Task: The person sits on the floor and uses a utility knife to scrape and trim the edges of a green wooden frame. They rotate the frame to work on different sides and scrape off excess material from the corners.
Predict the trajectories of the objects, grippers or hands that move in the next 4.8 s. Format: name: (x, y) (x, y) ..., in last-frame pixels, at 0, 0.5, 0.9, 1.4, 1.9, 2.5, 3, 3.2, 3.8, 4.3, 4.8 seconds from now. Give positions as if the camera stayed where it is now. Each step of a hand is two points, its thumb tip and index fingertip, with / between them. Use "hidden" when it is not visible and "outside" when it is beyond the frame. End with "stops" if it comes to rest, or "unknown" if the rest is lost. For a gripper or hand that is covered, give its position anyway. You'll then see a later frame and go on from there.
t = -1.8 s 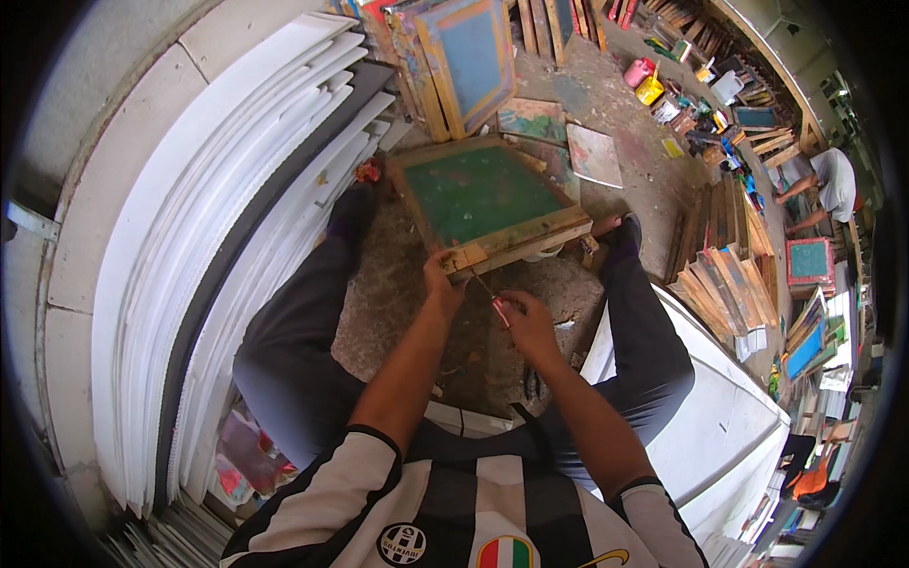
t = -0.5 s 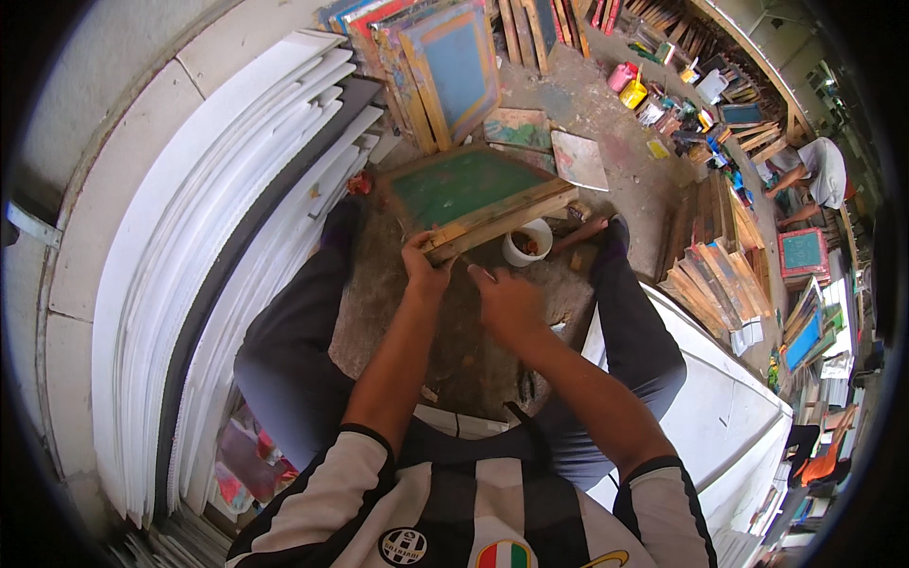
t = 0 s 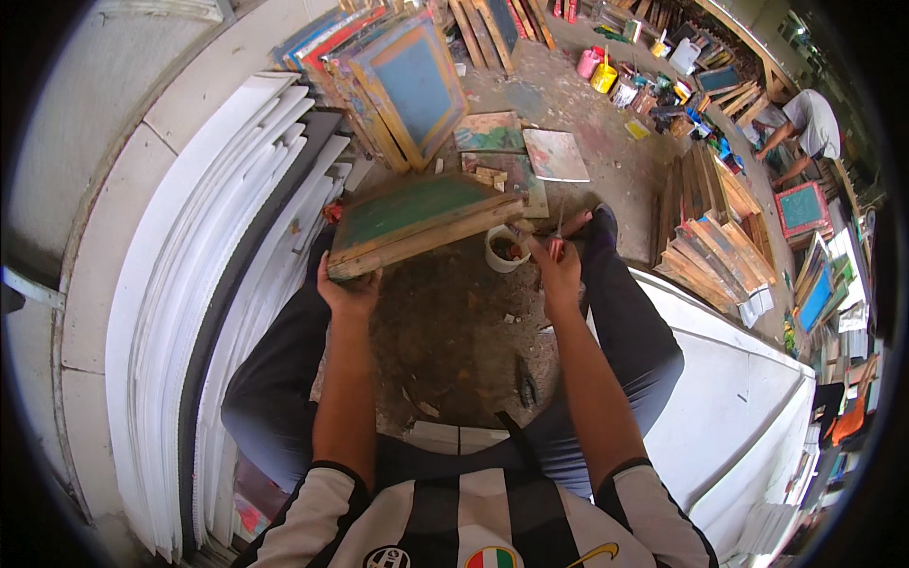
green wooden screen frame: (419, 220) (411, 219) (410, 235) (382, 275) (375, 275) (340, 275) (356, 278) (342, 284) (335, 279) (290, 294) (314, 280)
red utility knife: (555, 248) (529, 235) (531, 254) (513, 256) (495, 247) (460, 222) (467, 227) (456, 226) (449, 215) (385, 213) (423, 205)
left hand: (328, 256)/(347, 244) (419, 232)/(422, 229) (427, 244)/(429, 243) (401, 264)/(404, 260) (375, 258)/(393, 252) (338, 247)/(361, 245) (354, 252)/(374, 252) (339, 255)/(362, 255) (330, 249)/(356, 249) (275, 268)/(309, 260) (307, 252)/(337, 251)
right hand: (532, 246)/(540, 243) (507, 231)/(515, 235) (511, 256)/(513, 254) (494, 263)/(496, 263) (473, 256)/(482, 255) (432, 236)/(445, 238) (448, 240)/(456, 242) (431, 239)/(441, 242) (426, 228)/(436, 234) (360, 241)/(377, 235) (399, 228)/(411, 224)

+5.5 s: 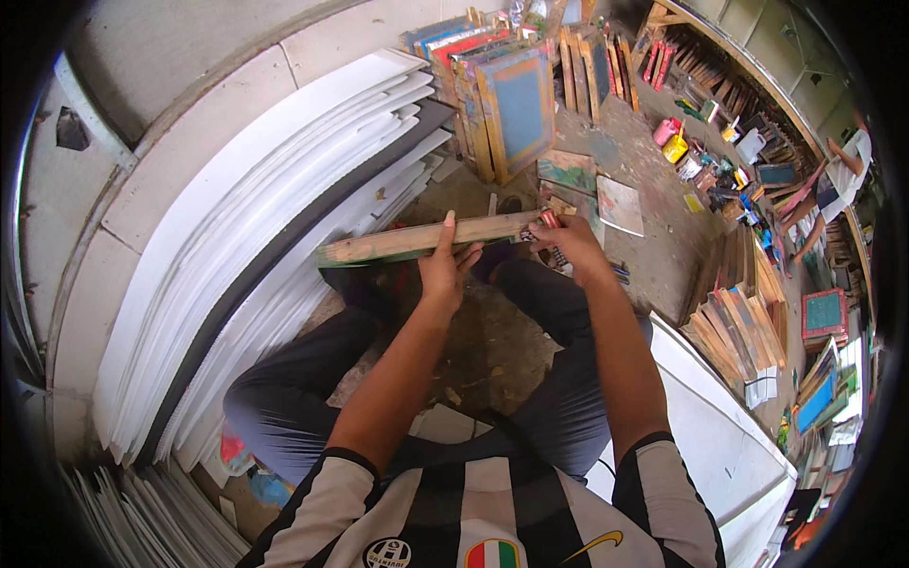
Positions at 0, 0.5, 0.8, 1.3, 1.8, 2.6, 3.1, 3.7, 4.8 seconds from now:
green wooden screen frame: (429, 239) (423, 248) (436, 254) (453, 266) (454, 272) (457, 273) (456, 272) (453, 273) (451, 283)
red utility knife: (550, 220) (560, 257) (561, 286) (569, 319) (559, 317) (556, 323) (554, 321) (559, 309) (564, 328)
left hand: (452, 217)/(455, 228) (481, 239)/(483, 237) (503, 259)/(493, 247) (511, 273)/(503, 262) (512, 290)/(510, 277) (513, 294)/(511, 283) (513, 293)/(509, 279) (511, 293)/(511, 285) (526, 309)/(526, 304)
right hand: (531, 225)/(534, 228) (549, 267)/(558, 253) (558, 296)/(559, 263) (568, 323)/(567, 303) (561, 322)/(557, 309) (558, 329)/(554, 317) (557, 326)/(552, 313) (563, 318)/(561, 302) (561, 336)/(563, 315)

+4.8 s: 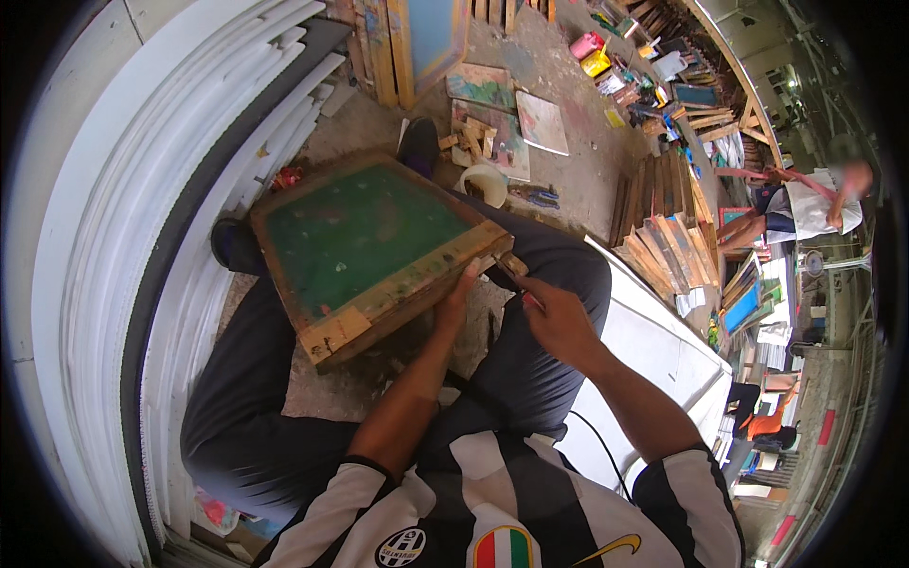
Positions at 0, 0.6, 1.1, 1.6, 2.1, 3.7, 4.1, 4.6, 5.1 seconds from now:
green wooden screen frame: (372, 248) (370, 243) (367, 242) (368, 243) (369, 238) (370, 230) (375, 232) stops
red utility knife: (527, 295) (537, 302) (542, 290) (528, 275) (530, 278) (526, 281) (530, 292) (535, 283) (532, 276)
left hand: (470, 268)/(465, 258) (465, 266)/(457, 255) (464, 261)/(458, 254) (460, 261)/(458, 251) (458, 251)/(456, 241) (476, 220)/(491, 225) (468, 211)/(472, 224) (496, 269)/(481, 267) (456, 234)/(450, 220)
right hand: (527, 307)/(523, 280) (539, 307)/(533, 287) (538, 277)/(528, 271) (534, 283)/(527, 264) (528, 287)/(521, 265) (517, 292)/(520, 263) (522, 305)/(520, 277) (535, 296)/(534, 269) (539, 283)/(530, 261)

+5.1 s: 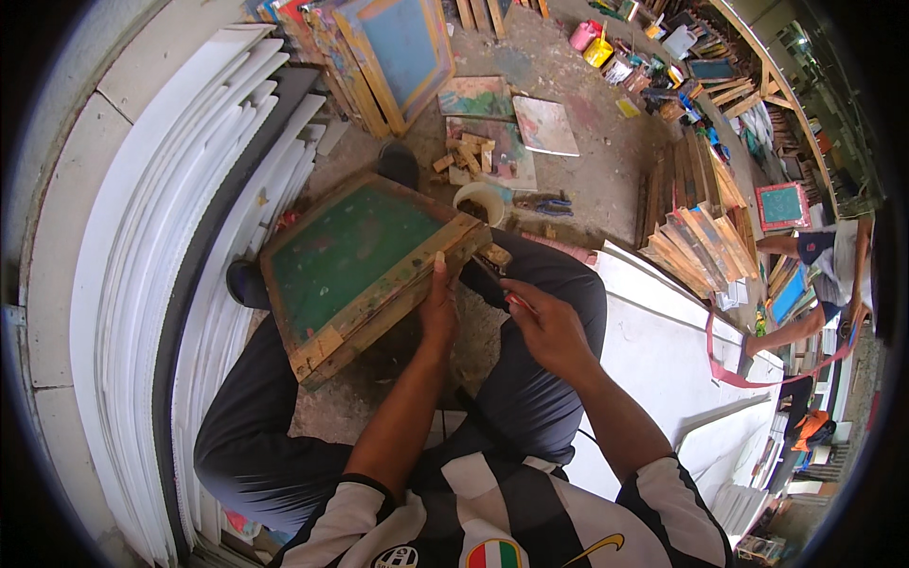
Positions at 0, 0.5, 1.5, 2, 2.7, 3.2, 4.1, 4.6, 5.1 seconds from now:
green wooden screen frame: (364, 264) (364, 266) (362, 265) (361, 256) (362, 254) (356, 246) (347, 208) (347, 212) (355, 214)
red utility knife: (513, 300) (508, 299) (513, 278) (521, 262) (504, 250) (506, 221) (483, 152) (369, 319) (396, 285)
left hand: (437, 261)/(436, 246) (437, 264)/(434, 248) (441, 259)/(436, 244) (434, 238)/(429, 224) (437, 233)/(434, 218) (433, 216)/(428, 205) (264, 265)/(298, 246) (266, 266)/(284, 248) (263, 256)/(286, 239)
right hand: (519, 307)/(511, 283) (514, 305)/(505, 282) (519, 304)/(501, 275) (523, 267)/(514, 238) (520, 271)/(500, 243) (487, 234)/(509, 207) (471, 161)/(481, 141) (377, 316)/(363, 280) (389, 286)/(401, 267)

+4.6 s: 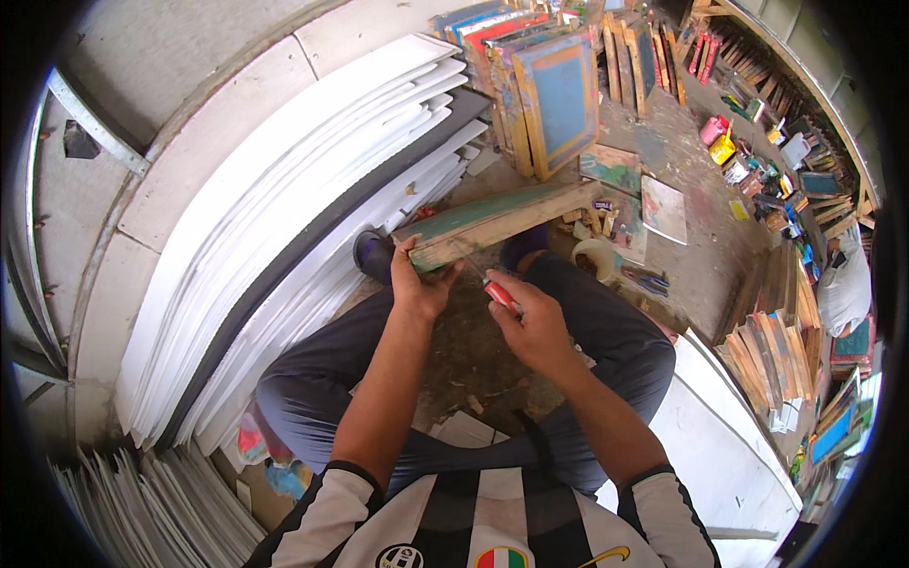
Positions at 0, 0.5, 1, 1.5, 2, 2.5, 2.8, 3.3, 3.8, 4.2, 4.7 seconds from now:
green wooden screen frame: (490, 223) (495, 228) (510, 234) (499, 255) (506, 276) (525, 267) (530, 264) (541, 264) (538, 266) (535, 271) (530, 273)
red utility knife: (500, 295) (521, 287) (543, 320) (558, 341) (569, 357) stops
hammer with pinkish wooden handle: (648, 312) (648, 312) (648, 312) (648, 312) (648, 312) (633, 310) (626, 309) (666, 288) (652, 269) (642, 279) (649, 261)
left hand: (411, 238)/(429, 231) (410, 230)/(432, 225) (437, 256)/(447, 249) (436, 303)/(452, 287) (465, 326)/(480, 332) (509, 323)/(524, 331) (512, 323)/(527, 333) (519, 286)/(499, 285) (607, 239)/(601, 220) (608, 241)/(595, 231) (603, 238)/(590, 229)
right hand: (497, 305)/(496, 273) (509, 290)/(522, 280) (534, 320)/(544, 320) (545, 341)/(551, 344) (612, 270)/(609, 268) (636, 274)/(632, 269) (617, 314)/(624, 309) (651, 297)/(664, 292) (637, 283)/(648, 283) (626, 298)/(639, 294) (633, 285)/(654, 270)

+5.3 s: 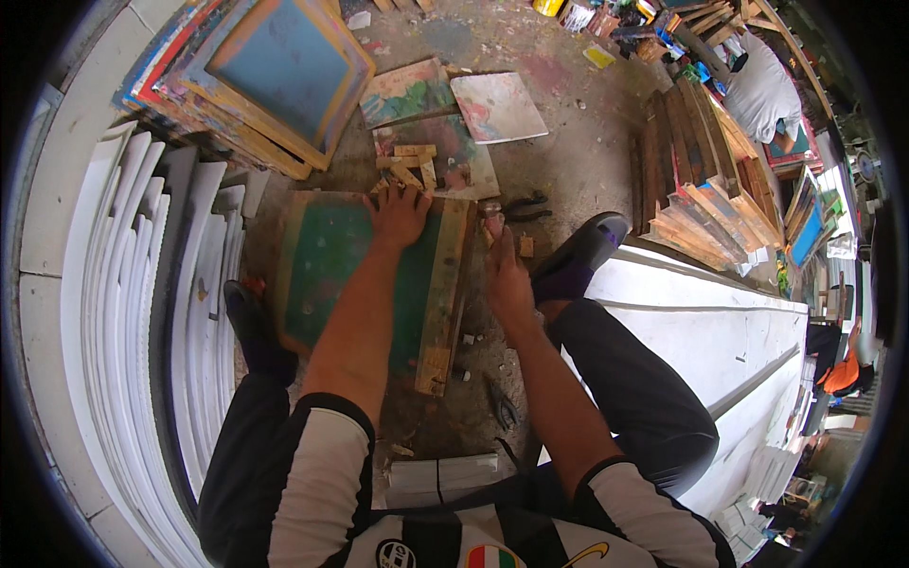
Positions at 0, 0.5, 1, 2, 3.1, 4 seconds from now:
hammer with pinkish wooden handle: (496, 231) (499, 224) (508, 226) (504, 228) (490, 235) (507, 248)
left hand: (427, 195)/(411, 190) (422, 195)/(409, 191) (422, 200)/(409, 194) (412, 195)/(403, 195) stops

